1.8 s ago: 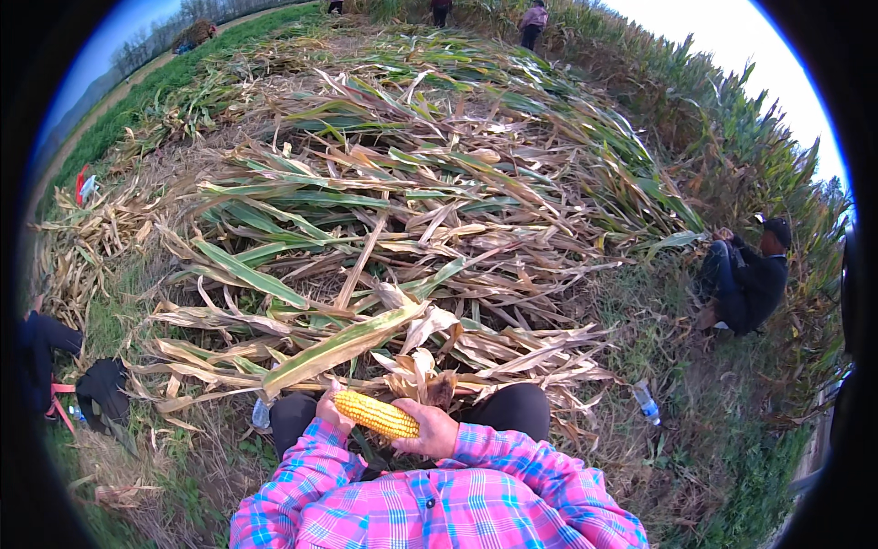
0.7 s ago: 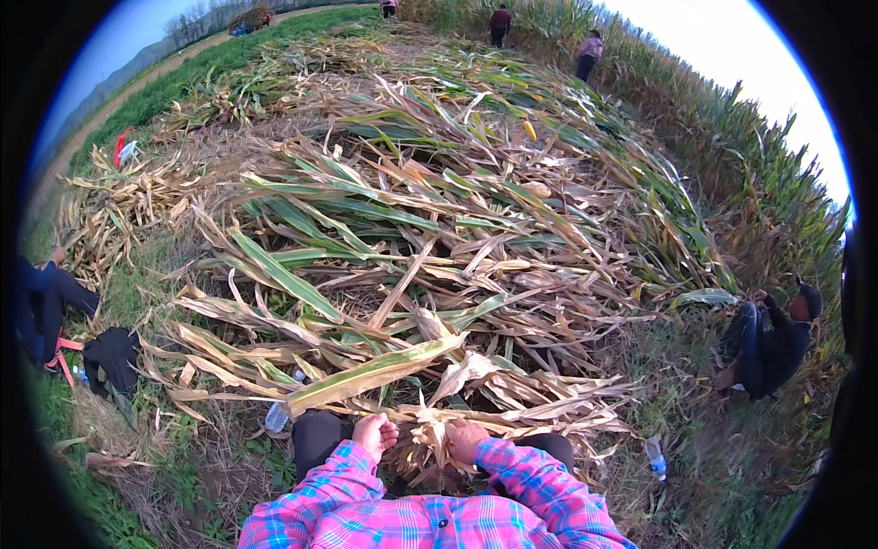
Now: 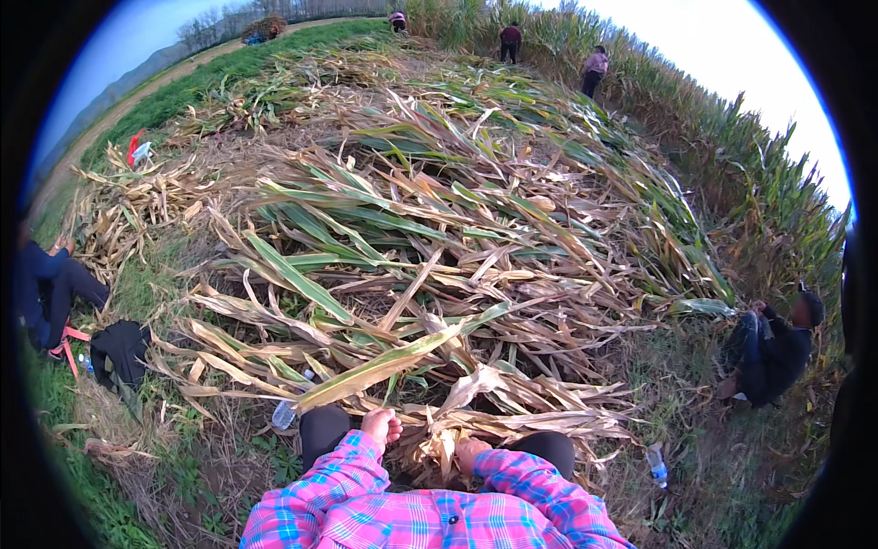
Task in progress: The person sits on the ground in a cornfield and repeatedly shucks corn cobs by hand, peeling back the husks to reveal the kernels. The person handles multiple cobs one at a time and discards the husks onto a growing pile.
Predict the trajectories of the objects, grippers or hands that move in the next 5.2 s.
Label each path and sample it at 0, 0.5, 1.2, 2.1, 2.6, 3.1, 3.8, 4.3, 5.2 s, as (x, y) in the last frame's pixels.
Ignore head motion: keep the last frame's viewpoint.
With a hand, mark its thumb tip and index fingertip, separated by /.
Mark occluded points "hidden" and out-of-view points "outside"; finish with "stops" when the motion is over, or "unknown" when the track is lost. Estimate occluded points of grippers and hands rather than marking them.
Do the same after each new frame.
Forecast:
ear of corn: (436, 327) (436, 327) (436, 327) (436, 327) (409, 385) (418, 414) (409, 422) (425, 424) (418, 429)
leafy corn stalk: (357, 332) (357, 332) (357, 332) (354, 352) (315, 357) (303, 379) (302, 372) (295, 362) (299, 382)
left hand: (391, 408)/(393, 416) (391, 407)/(393, 413) (402, 425)/(402, 431) (420, 433)/(420, 437) (393, 381)/(384, 367) (375, 404)/(373, 398) (364, 411)/(365, 405) (374, 420)/(380, 413) (402, 441)/(407, 443)
right hand: (457, 461)/(454, 452) (466, 450)/(465, 445) (447, 419)/(453, 406) (466, 384)/(473, 379) (449, 415)/(458, 404) (438, 433)/(452, 418) (435, 440)/(449, 422) (373, 439)/(371, 422) (418, 388)/(415, 400)

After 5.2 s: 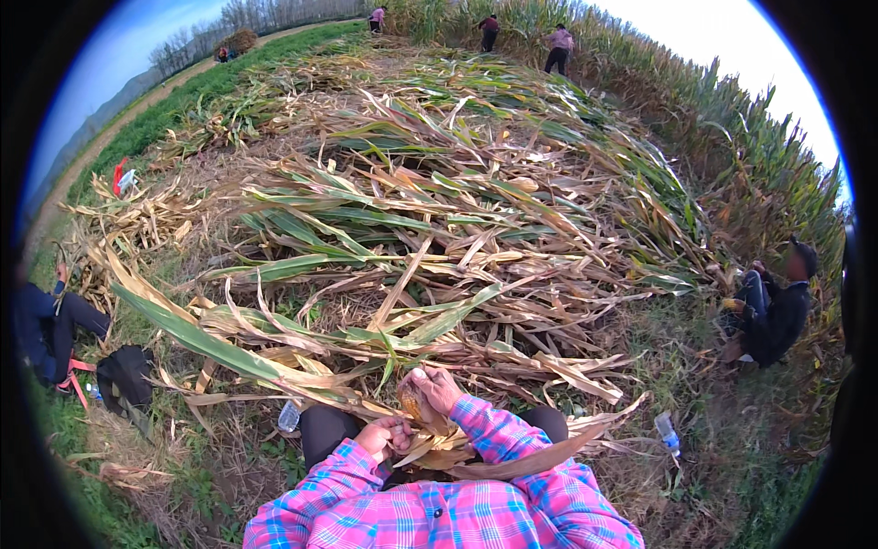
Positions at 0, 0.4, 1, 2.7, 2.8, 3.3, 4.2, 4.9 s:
ear of corn: (418, 416) (418, 415) (417, 411) (401, 426) (400, 420) (456, 357) hidden hidden
leafy corn stalk: (295, 377) (291, 375) (295, 372) (324, 329) stops
left hand: (402, 428)/(408, 430) (416, 429)/(399, 404) (410, 372)/(403, 371) (420, 411)/(406, 389) (412, 401)/(399, 385) (330, 379)/(320, 371) outside outside
right hand: (411, 373)/(410, 386) (440, 365)/(438, 381) (426, 430)/(431, 444) (418, 468)/(407, 439) (411, 466)/(399, 425) (473, 344)/(465, 351) (450, 426)/(449, 421) (444, 464)/(443, 459)

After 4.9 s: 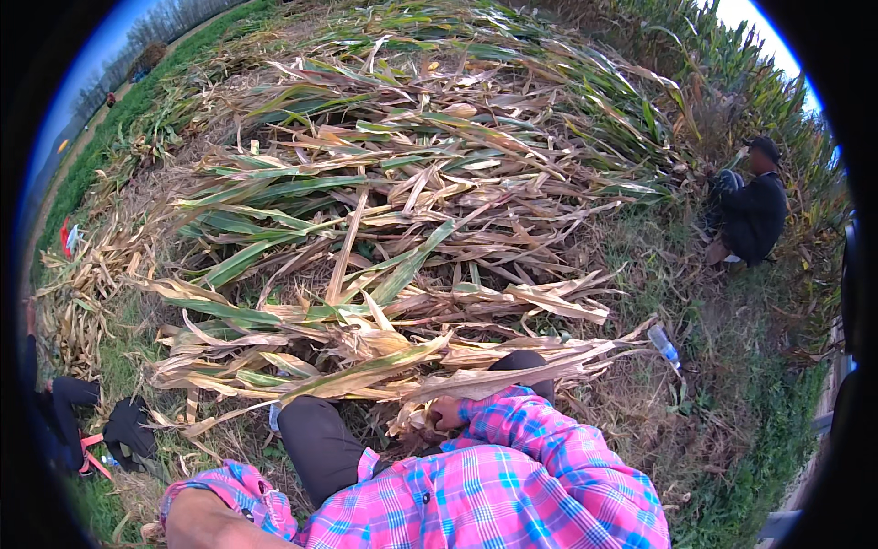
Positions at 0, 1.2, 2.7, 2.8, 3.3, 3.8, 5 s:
leafy corn stalk: hidden hidden hidden hidden hidden (313, 311) (330, 338)
right hand: (436, 428)/(434, 422) (423, 441)/(408, 432) (423, 441)/(417, 433) (424, 441)/(418, 433) (422, 446)/(417, 440) (412, 317)/(408, 318) (436, 352)/(449, 339)

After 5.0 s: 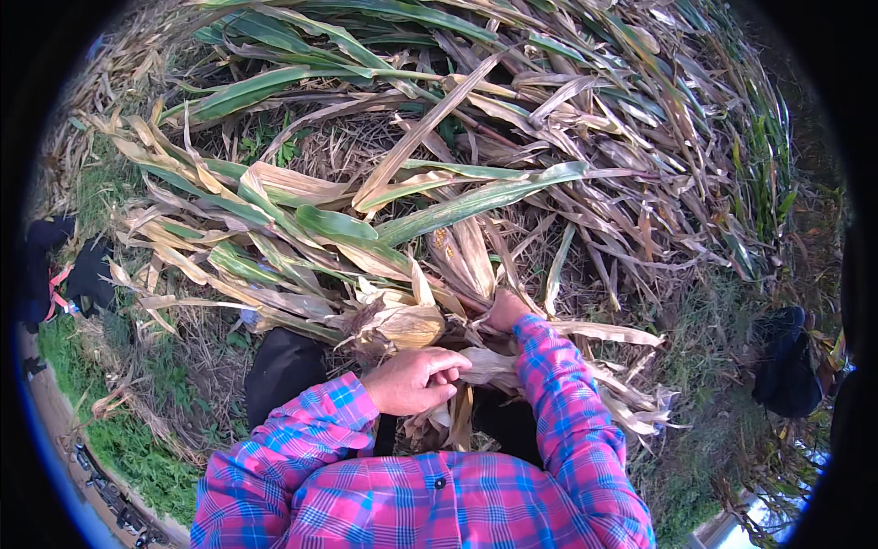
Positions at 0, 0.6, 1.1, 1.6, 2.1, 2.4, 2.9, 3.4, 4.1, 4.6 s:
ear of corn: (464, 264) (434, 328) (442, 352) (457, 362) (443, 368) (454, 370) (428, 366) (479, 405) (420, 418) (406, 420)
leafy corn stalk: (350, 240) (249, 278) (278, 249) (297, 244) (308, 224) (306, 228) (281, 237) (236, 252) (239, 235) (239, 235)
left hand: (449, 389)/(465, 365) (369, 288)/(392, 287) (424, 337)/(428, 351) (450, 373)/(452, 355) (427, 357)/(411, 349) (448, 390)/(411, 360) (394, 325)/(376, 324) (482, 439)/(500, 422) (409, 525)/(382, 486) (376, 545)/(348, 508)
right hand: (478, 318)/(498, 304) (455, 403)/(486, 362) (438, 374)/(439, 348) (468, 348)/(475, 340) (473, 337)/(461, 344) (487, 350)/(475, 355) (432, 416)/(430, 426) (408, 426)/(403, 407) (441, 482)/(460, 479) (415, 477)/(427, 442)

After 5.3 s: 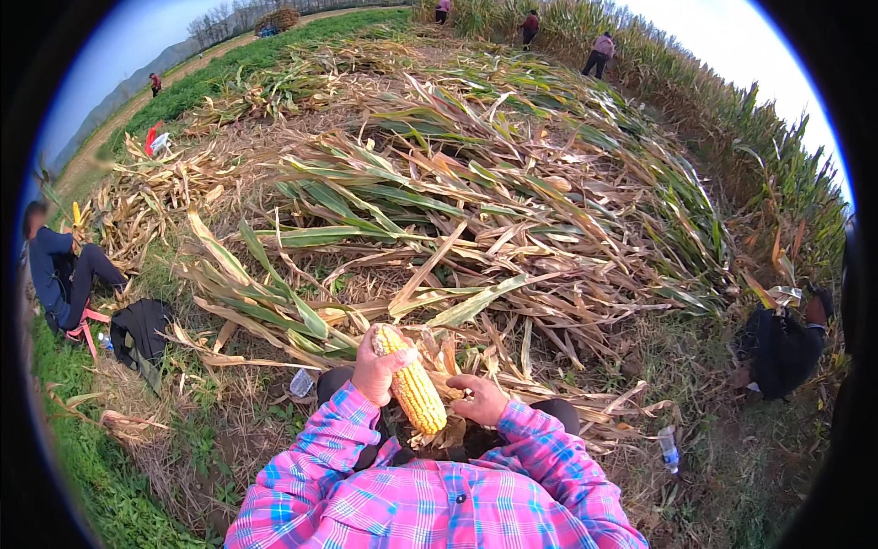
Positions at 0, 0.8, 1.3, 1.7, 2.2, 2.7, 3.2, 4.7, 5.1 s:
ear of corn: (410, 380) (447, 413) (559, 153) (567, 109) hidden hidden hidden hidden hidden
ear of corn: hidden hidden hidden hidden hidden hidden hidden (510, 333) (446, 355)
leafy corn stalk: hidden hidden hidden hidden hidden hidden hidden (367, 321) (313, 328)
left hand: (410, 351)/(399, 337) (397, 365)/(396, 373) (411, 376)/(410, 376) (416, 386)/(415, 383) (405, 387)/(404, 384) (404, 389)/(405, 384) (414, 388)/(413, 382) (445, 367)/(441, 353) (358, 327)/(364, 349)
right hand: (454, 405)/(447, 385) (438, 419)/(438, 417) (600, 200)/(566, 186) (461, 364)/(459, 364) (455, 413)/(458, 413) (454, 425)/(453, 419) (487, 359)/(487, 359) (389, 339)/(391, 328) (434, 343)/(447, 325)

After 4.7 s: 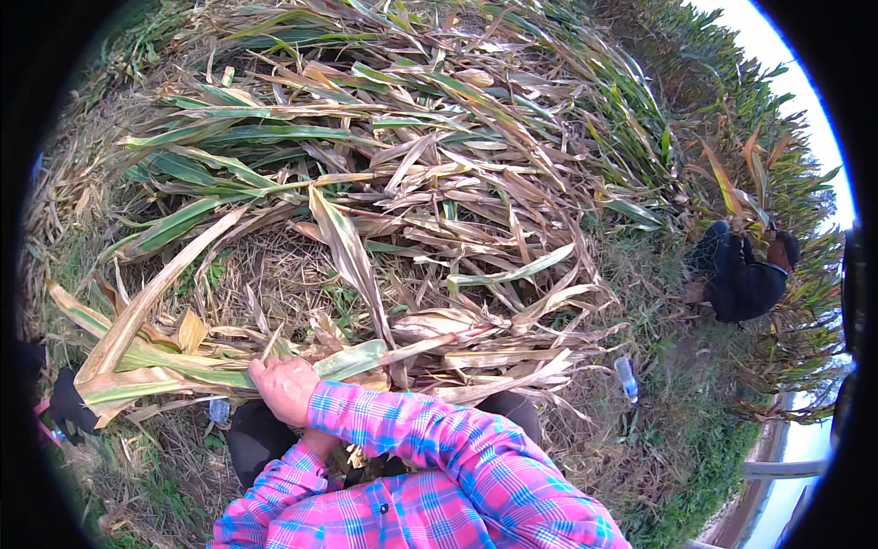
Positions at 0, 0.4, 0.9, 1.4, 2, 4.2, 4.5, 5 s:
ear of corn: (434, 327) (354, 371) (382, 328) (367, 379) (367, 391) (376, 384) (362, 394) (387, 399)
leafy corn stalk: (240, 373) (184, 428) (208, 391) (196, 444) (196, 451) (188, 442) (184, 456) (179, 453)
left hand: (356, 397)/(347, 375) (229, 405)/(249, 429) (311, 443)/(315, 434) (354, 398)/(347, 371) (359, 414)/(358, 403) (320, 365)/(329, 368) (328, 379)/(342, 382) (346, 408)/(363, 399)
right hand: (276, 386)/(272, 370) (331, 384)/(342, 347) (371, 374)/(390, 338) (362, 416)/(371, 390) (365, 425)/(375, 399) (420, 430)/(423, 420) (356, 441)/(358, 423) (462, 344)/(472, 333)

